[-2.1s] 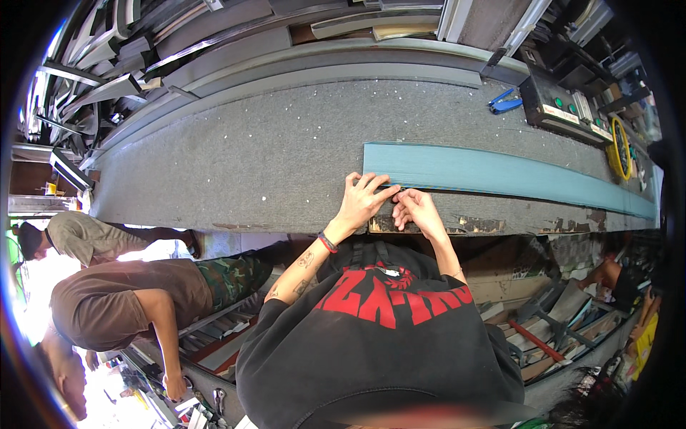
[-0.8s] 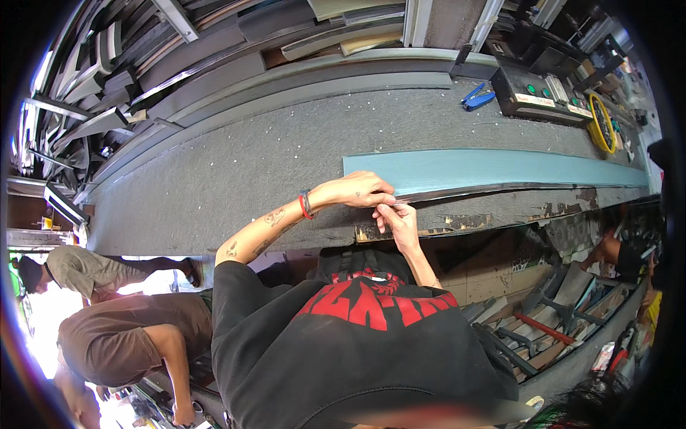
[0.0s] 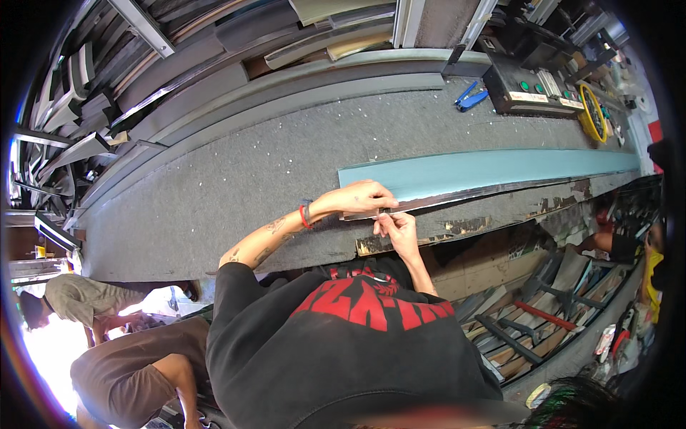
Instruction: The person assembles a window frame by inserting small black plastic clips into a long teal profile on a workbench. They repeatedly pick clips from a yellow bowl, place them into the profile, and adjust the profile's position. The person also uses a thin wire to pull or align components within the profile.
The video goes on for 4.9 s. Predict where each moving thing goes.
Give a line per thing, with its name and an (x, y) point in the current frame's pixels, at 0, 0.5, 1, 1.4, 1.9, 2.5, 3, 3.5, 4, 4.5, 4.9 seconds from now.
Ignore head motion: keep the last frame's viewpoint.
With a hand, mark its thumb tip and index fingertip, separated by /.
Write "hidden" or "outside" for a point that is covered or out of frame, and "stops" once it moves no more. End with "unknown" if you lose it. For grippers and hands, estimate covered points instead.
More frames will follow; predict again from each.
long teal pleated strip: (482, 171) (487, 180) (493, 178) (494, 176) (491, 179) (489, 175) (493, 168) (494, 164) (496, 164) (503, 155) (503, 155)
thin grey wire: hidden hidden hidden hidden hidden hidden hidden (388, 203) (460, 215) (520, 227) (561, 182)
left hand: (398, 204)/(384, 210) (366, 165)/(363, 163) (367, 162)/(363, 154) (375, 156)/(376, 141) (394, 169)/(377, 169) (387, 159)/(378, 168) (382, 225)/(389, 166) (374, 202)/(383, 158) (366, 204)/(378, 170) (506, 222)/(499, 217) (560, 186)/(554, 183)
right hand: (381, 213)/(373, 219) (405, 239)/(408, 243) (378, 170)/(368, 167) (385, 159)/(375, 162) (380, 171)/(378, 179) (381, 167)/(379, 183) (402, 229)/(401, 233) (392, 208)/(402, 217) (417, 211)/(422, 214) (532, 239)/(534, 235) (565, 185)/(567, 188)

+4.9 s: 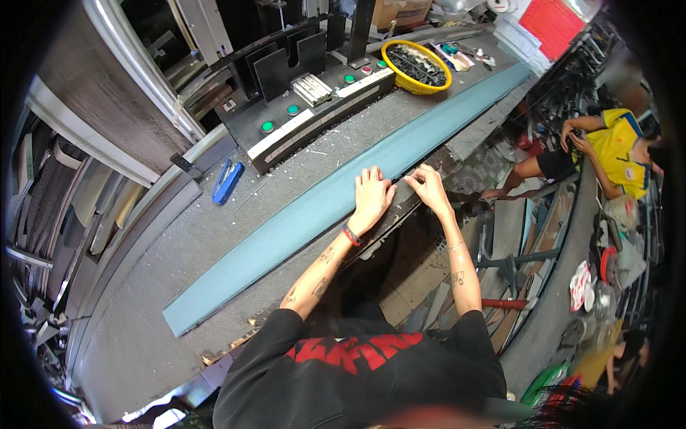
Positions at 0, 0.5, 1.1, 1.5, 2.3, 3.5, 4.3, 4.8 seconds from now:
thin grey wire: (399, 180) (390, 180) (390, 180) (387, 177) (444, 266) (424, 284) (460, 234) (492, 214)
left hand: (395, 188)/(388, 188) (386, 185)/(379, 187) (387, 182)/(379, 186) (390, 184)/(377, 163) (316, 244)/(297, 193) (403, 360)/(419, 356) (481, 157)/(493, 144) (471, 150)/(474, 142)
right hand: (406, 179)/(414, 180) (394, 175)/(406, 183) (394, 178)/(399, 179) (394, 171)/(397, 170) (540, 284)/(539, 286) (496, 313)/(490, 313) (557, 203)/(552, 209) (550, 185)/(545, 191)

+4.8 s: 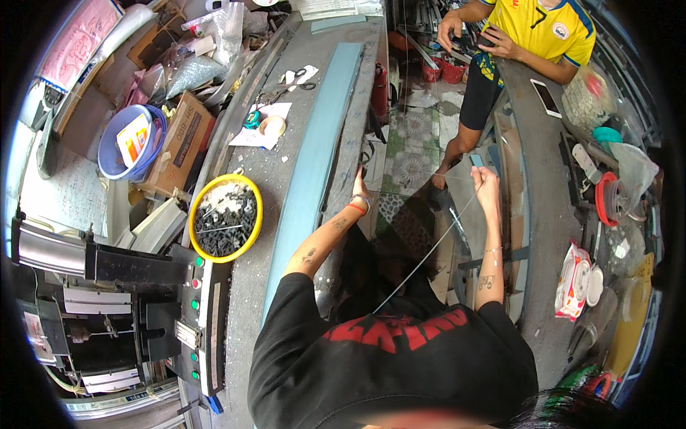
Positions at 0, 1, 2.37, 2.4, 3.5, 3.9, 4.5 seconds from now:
thin grey wire: (429, 253) (380, 230) (295, 386) (294, 387) (329, 407) (318, 423) (348, 377)
left hand: (366, 190)/(363, 177) (301, 303)/(302, 295) (252, 425)/(237, 418) (262, 422)/(243, 414) (321, 421)/(334, 401) (289, 420)/(297, 423) (349, 405)/(348, 405)
right hand: (475, 166)/(475, 175) (452, 101)/(457, 100) (315, 344)/(298, 344) (307, 380)/(292, 378) (355, 419)/(335, 416) outside (360, 414)/(336, 396)

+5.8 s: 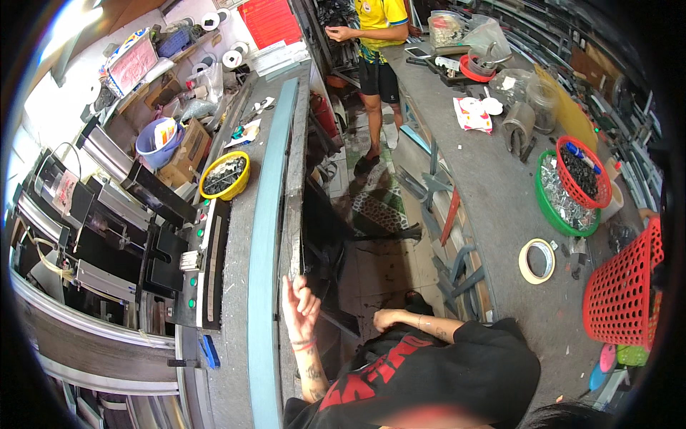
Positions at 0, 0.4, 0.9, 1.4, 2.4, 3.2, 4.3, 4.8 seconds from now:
thin grey wire: (332, 311) (337, 262) (432, 307) (337, 288) (328, 292) (390, 300) hidden hidden
left hand: (282, 278)/(298, 289) (370, 341)/(367, 353) (345, 349)/(349, 358) (345, 344)/(350, 351) (341, 330)/(347, 323) (357, 364)/(356, 363) (295, 331)/(300, 329) (287, 317)/(284, 322)
right hand: (383, 330)/(385, 330) (338, 300)/(308, 284) (559, 223)/(550, 185) (383, 326)/(389, 318) (345, 309)/(348, 314) (441, 163)/(436, 177) (288, 283)/(276, 278) (285, 310)/(291, 302)

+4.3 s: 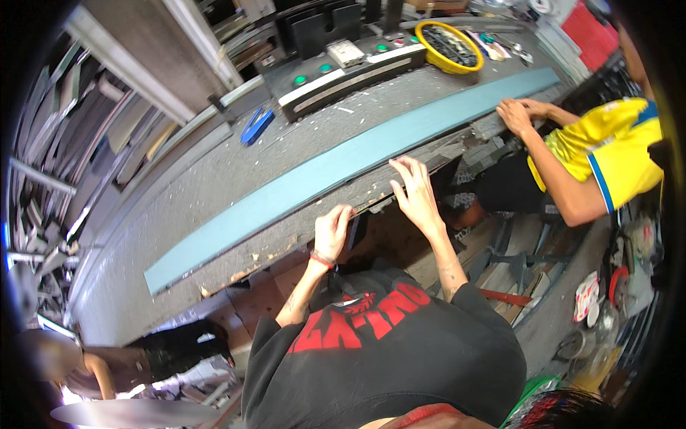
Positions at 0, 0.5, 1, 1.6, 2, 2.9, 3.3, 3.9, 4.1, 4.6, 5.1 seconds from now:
left hand: (346, 210)/(350, 212) (351, 188)/(343, 187) (344, 183)/(339, 185) (309, 213)/(313, 228) (207, 291)/(205, 293) (182, 280)/(182, 279) (180, 273)/(182, 276) (168, 285)/(168, 286) (165, 312)/(167, 315) outside/(123, 419) outside/(127, 425)
right hand: (396, 180)/(396, 165) (357, 181)/(368, 184) (357, 175)/(369, 181) (369, 167)/(371, 161) (246, 262)/(244, 254) (184, 273)/(194, 269) (180, 271)/(189, 268) (143, 267)/(141, 257) (146, 324)/(144, 321) (154, 293)/(155, 291) (155, 292)/(157, 290)

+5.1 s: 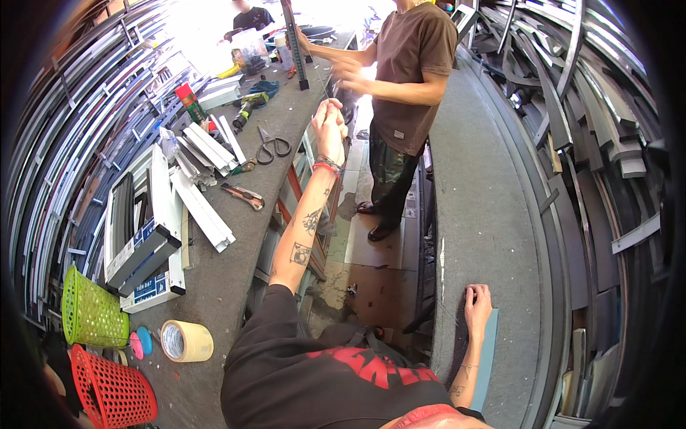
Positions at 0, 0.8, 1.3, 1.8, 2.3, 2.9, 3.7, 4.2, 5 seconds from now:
left hand: (330, 102)/(338, 104) (324, 112)/(333, 122) (331, 118)/(341, 127) (333, 116)/(345, 125) (338, 123)/(350, 132) (362, 163)/(372, 172) (319, 198)/(332, 206) (349, 230)/(364, 237) (381, 283)/(392, 288)

